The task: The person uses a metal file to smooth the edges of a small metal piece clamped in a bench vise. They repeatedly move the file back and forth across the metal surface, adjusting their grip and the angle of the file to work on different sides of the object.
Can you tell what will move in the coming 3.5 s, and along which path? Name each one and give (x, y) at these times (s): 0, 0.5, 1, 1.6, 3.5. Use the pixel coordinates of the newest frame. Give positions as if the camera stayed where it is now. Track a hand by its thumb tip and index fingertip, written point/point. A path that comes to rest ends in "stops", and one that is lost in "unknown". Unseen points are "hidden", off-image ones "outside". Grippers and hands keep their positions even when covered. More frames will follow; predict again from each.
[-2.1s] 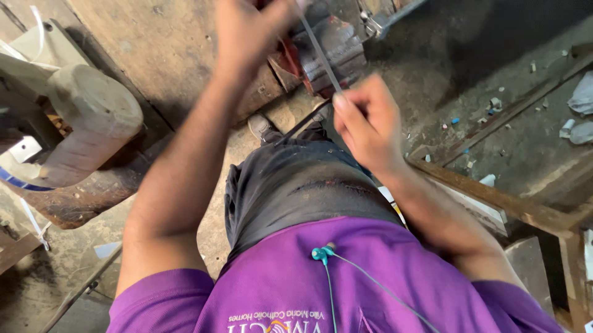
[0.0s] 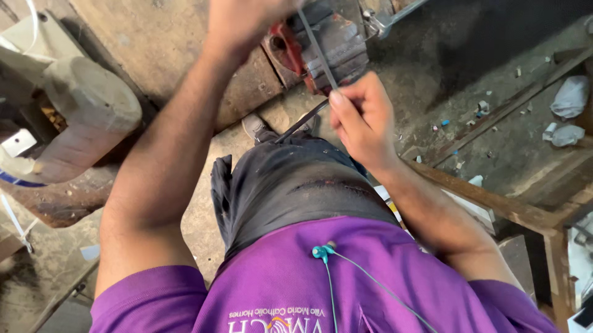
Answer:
thin metal file: (318, 50) (328, 66) (316, 41) (322, 60) (319, 62)

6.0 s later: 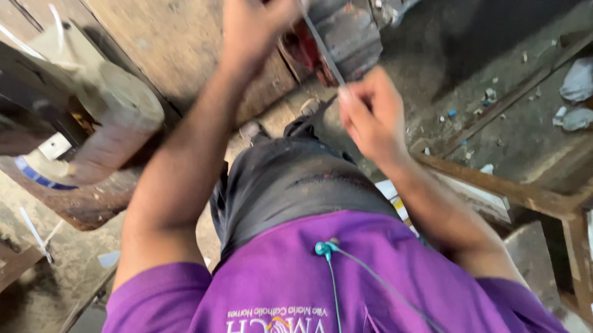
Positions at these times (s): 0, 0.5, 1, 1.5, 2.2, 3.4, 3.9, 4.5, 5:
thin metal file: (322, 50) (316, 39) (317, 52) (314, 42) (327, 57) (325, 57) (322, 54) (327, 56) (307, 37)
right hand: (345, 90)/(354, 96) (338, 82)/(345, 84) (340, 95)/(348, 98) (337, 87)/(342, 85) (349, 102)/(347, 92) (346, 102)/(344, 92) (342, 100)/(340, 90) (348, 101)/(347, 92) (339, 93)/(337, 83)

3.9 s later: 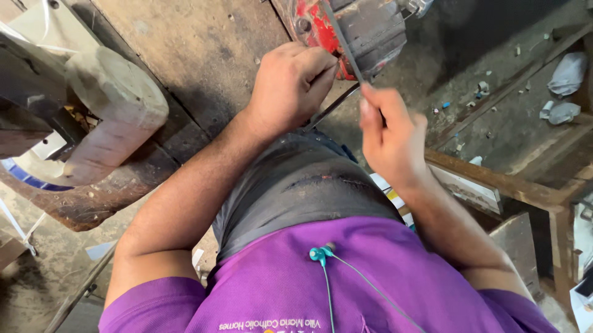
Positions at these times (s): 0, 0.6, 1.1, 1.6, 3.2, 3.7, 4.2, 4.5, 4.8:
thin metal file: (344, 44) (348, 47) (329, 24) (337, 16) (358, 48) (357, 50) (344, 24) (345, 16) (364, 51)
left hand: (331, 69)/(324, 68) (330, 67)/(323, 66) (332, 70)/(324, 66) outside outside/(326, 5) outside/(325, 3) outside outside outside/(332, 3)
right hand: (362, 97)/(361, 86) (368, 98)/(367, 88) (359, 89)/(358, 78) (357, 70)/(357, 59) (371, 96)/(382, 97) (368, 95)/(379, 97) (363, 76)/(373, 77) (362, 77)/(373, 80) (374, 99)/(384, 101)

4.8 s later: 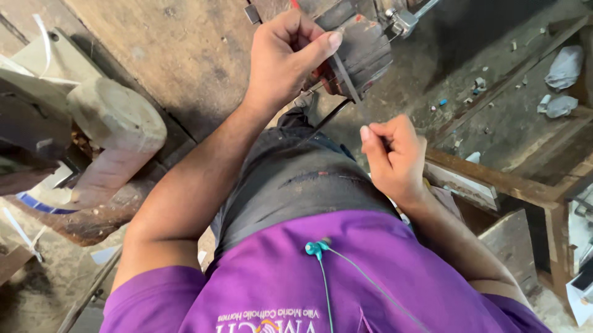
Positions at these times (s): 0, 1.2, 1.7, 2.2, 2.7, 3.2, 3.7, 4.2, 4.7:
thin metal file: (350, 87) (352, 85) (340, 50) (343, 67) (340, 46) (343, 49) (343, 49) (358, 77) (343, 53)
left hand: (329, 39)/(318, 46) (328, 36)/(319, 44) (313, 2)/(308, 13) (318, 13)/(310, 17) outside/(299, 1) outside/(310, 0) outside (340, 23)/(325, 26) outside/(316, 5)
right hand: (362, 129)/(372, 130) (363, 122)/(372, 125) (358, 98)/(367, 101) (357, 106)/(367, 109) (354, 92)/(363, 95) (358, 96)/(368, 99) (357, 89)/(365, 92) (369, 116)/(378, 120) (358, 98)/(368, 104)

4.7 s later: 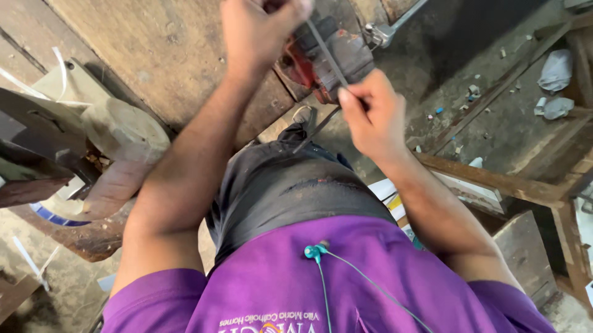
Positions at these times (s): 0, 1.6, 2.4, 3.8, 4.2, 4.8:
thin metal file: (327, 54) (347, 83) (335, 47) (348, 77) (347, 76) (339, 61)
left hand: (305, 4)/(298, 10) (327, 33)/(308, 36) outside (322, 24)/(298, 34) (320, 21)/(297, 25) (319, 9)/(294, 15)
right hand: (345, 97)/(356, 101) (359, 120)/(369, 121) (349, 87)/(358, 91) (361, 108)/(370, 113) (358, 106)/(367, 110) (355, 101)/(365, 106)

